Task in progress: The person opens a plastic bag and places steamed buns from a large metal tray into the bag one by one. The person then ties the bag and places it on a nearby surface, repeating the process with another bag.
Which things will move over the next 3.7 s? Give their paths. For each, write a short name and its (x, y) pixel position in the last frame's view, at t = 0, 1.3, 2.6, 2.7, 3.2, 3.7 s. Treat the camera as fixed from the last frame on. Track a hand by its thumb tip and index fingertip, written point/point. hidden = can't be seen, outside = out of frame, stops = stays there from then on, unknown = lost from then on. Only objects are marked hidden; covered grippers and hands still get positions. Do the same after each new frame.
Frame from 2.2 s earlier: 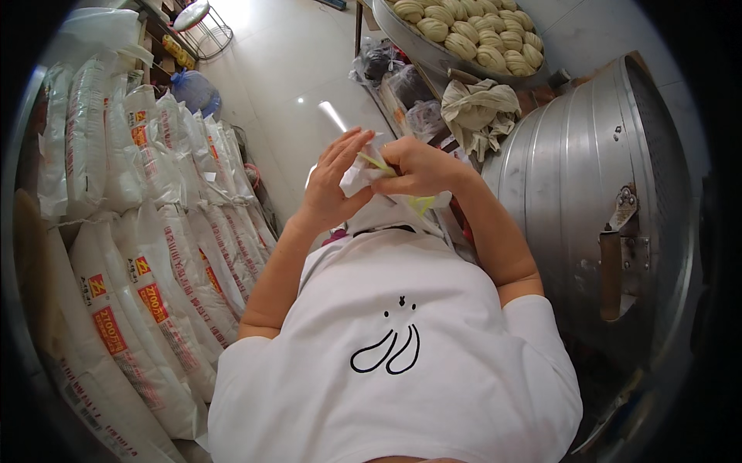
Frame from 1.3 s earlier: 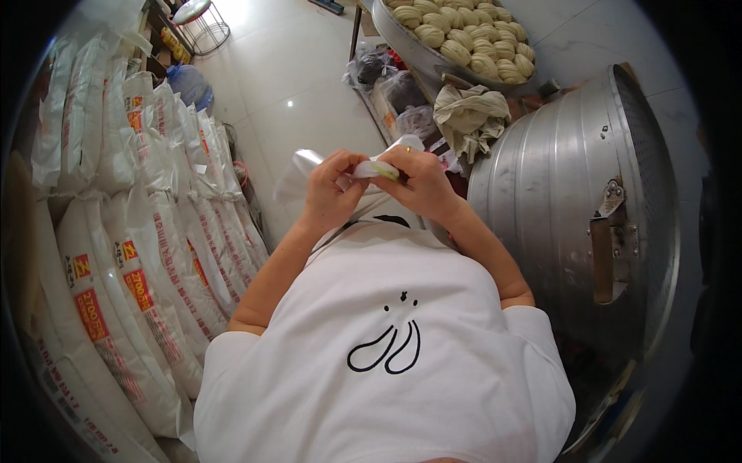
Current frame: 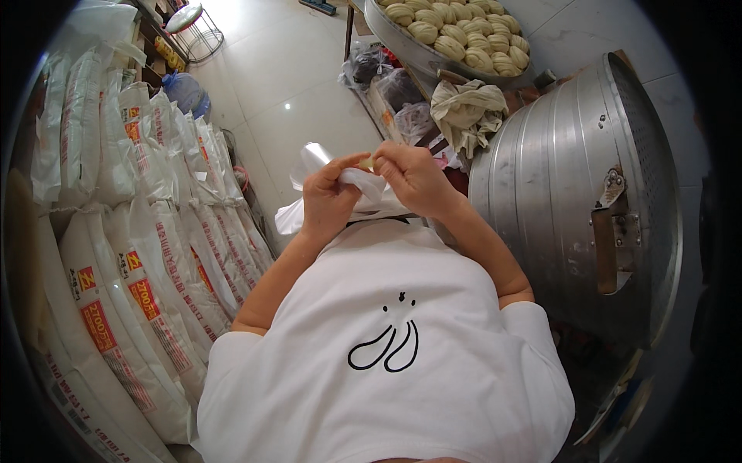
bundle of white plastic bags: (342, 197) (354, 184) (311, 154) (303, 142) (271, 54) outside
yellow-green plastic string: (371, 162) (372, 152) (306, 128) (300, 116) (248, 41) outside
left hand: (351, 181)/(362, 162) (342, 168)/(352, 169) (319, 144)/(332, 147) (298, 114)/(319, 117) (215, 15)/(226, 13) (262, 3)/(264, 8)
right hand: (377, 161)/(378, 162) (356, 183)/(360, 172) (326, 129)/(326, 145) (318, 117)/(322, 136) (286, 59)/(289, 69) outside

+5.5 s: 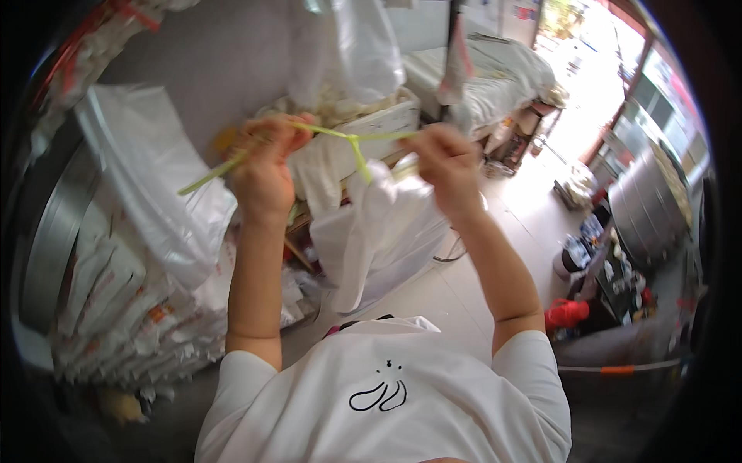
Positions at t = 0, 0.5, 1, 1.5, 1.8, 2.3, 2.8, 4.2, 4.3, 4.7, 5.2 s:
bundle of white plastic bags: (377, 237) (311, 237) (203, 208) (268, 156) (285, 124) (243, 70) (245, 79) (245, 60) (243, 61) (245, 59) (257, 57)
yellow-green plastic string: (352, 139) (288, 117) (178, 25) (239, 49) (247, 14) hidden hidden outside outside stops
left hand: (278, 134)/(284, 139) (275, 102)/(276, 105) (171, 10)/(177, 13) outside outside outside outside outside outside outside outside
right hand: (413, 153)/(410, 157) (383, 103)/(371, 116) (191, 53)/(208, 78) (245, 53)/(255, 63) (246, 21)/(247, 31) outside outside outside unknown

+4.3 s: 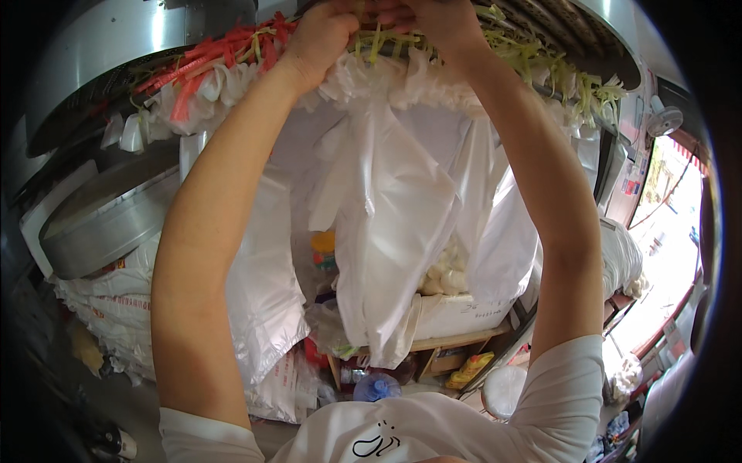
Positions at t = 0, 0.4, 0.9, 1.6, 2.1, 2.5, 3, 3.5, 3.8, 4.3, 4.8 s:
yellow-green plastic string: (376, 42) (373, 40) (371, 39) (373, 51) (376, 33) (356, 34) (380, 46) (375, 39) (376, 46) (370, 38) (368, 54)
left hand: (358, 19)/(370, 13) (373, 30)/(384, 6) (371, 14)/(378, 21) (372, 21)/(378, 8) (374, 17)/(367, 9) (352, 16)/(339, 14) (381, 33)/(374, 34) (372, 31)/(367, 40) (365, 35)/(367, 26) (362, 24)/(355, 16) (343, 22)/(340, 11)
right hand: outside outside (387, 4)/(388, 21) (396, 35)/(391, 32) (387, 19)/(377, 16) (402, 69)/(394, 64) (391, 55)/(388, 51) (399, 36)/(399, 33) (396, 52)/(391, 49) (388, 33)/(379, 28) (388, 58)/(387, 53)

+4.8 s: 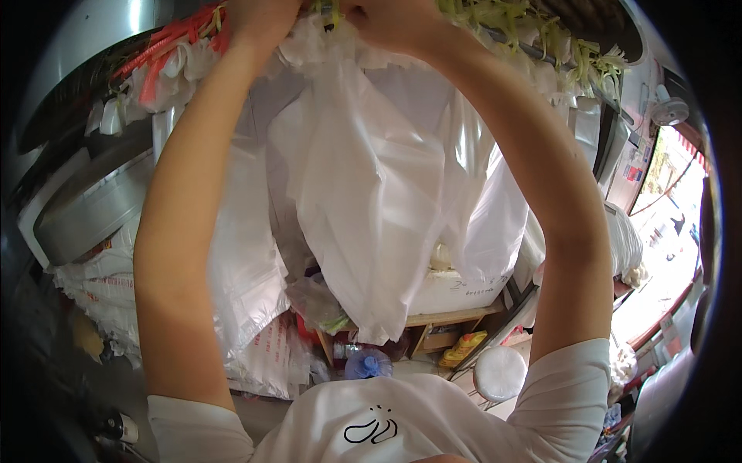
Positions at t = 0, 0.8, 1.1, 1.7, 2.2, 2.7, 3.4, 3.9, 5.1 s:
bundle of white plastic bags: (365, 197) (337, 220) (332, 242) (134, 382) stops
clear plastic bag: hidden (349, 295) (334, 292) (361, 341) (293, 376) (255, 441) (235, 457) (195, 451) hidden
left hand: outside (352, 309)/(335, 283) (289, 296)/(297, 287) (358, 369)/(344, 344) (245, 379)/(277, 374) (204, 429)/(237, 425) outside/(221, 460) (183, 460)/(173, 458) unknown
right hand: (354, 18)/(354, 14) (355, 287)/(363, 269) (371, 275)/(368, 272) (347, 395)/(338, 390) (361, 375)/(364, 380) (248, 406)/(245, 399) (229, 438)/(236, 442) (200, 451)/(202, 447) unknown

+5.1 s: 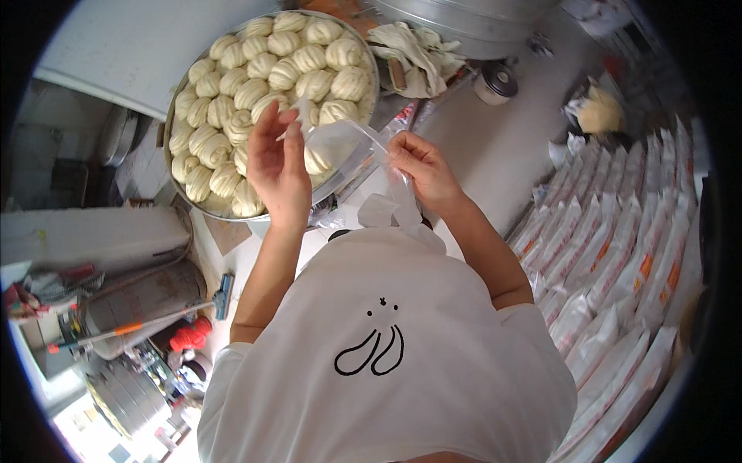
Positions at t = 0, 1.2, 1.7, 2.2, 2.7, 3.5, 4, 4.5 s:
clear plastic bag: (365, 174) (348, 142) (322, 212) (305, 240) (302, 236) (299, 211) (311, 198) (303, 193)
left hand: (298, 130)/(279, 104) (323, 152)/(330, 149) (282, 219)/(286, 241) (268, 222)/(232, 222) (217, 246)/(215, 255) (305, 229)/(293, 224) (318, 221)/(325, 217) (316, 217)/(331, 216)
right hand: (389, 155)/(391, 157) (383, 158)/(388, 158) (324, 195)/(323, 199) (344, 230)/(351, 233) (325, 198)/(324, 196) (310, 217)/(310, 219) (337, 220)/(339, 210) (336, 207)/(341, 204)

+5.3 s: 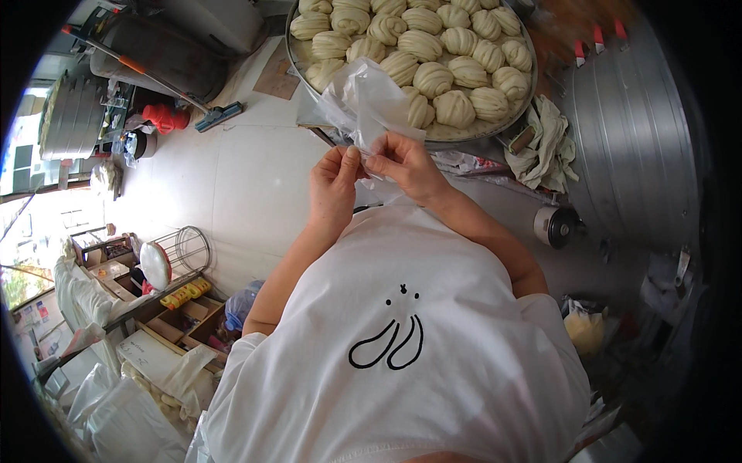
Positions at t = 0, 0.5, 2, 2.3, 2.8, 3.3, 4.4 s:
clear plastic bag: (365, 116) (361, 130) (181, 176) (110, 137) (264, 199) (293, 188) (293, 177)
twisted steamed bun: (415, 109) (415, 109) (415, 109) (415, 109) (415, 109) (415, 109) (542, 65)
left hand: (352, 147)/(364, 161) (309, 136)/(324, 140) (146, 235)/(141, 223) (135, 301)/(123, 290) (239, 248)/(238, 243) (242, 205)/(242, 194) (214, 188)/(217, 178)
right hand: (367, 160)/(375, 161) (406, 121)/(401, 128) (204, 115)/(202, 128) (187, 11)/(145, 4) (308, 144)/(293, 133) (454, 111)/(458, 94) (531, 75)/(552, 78)

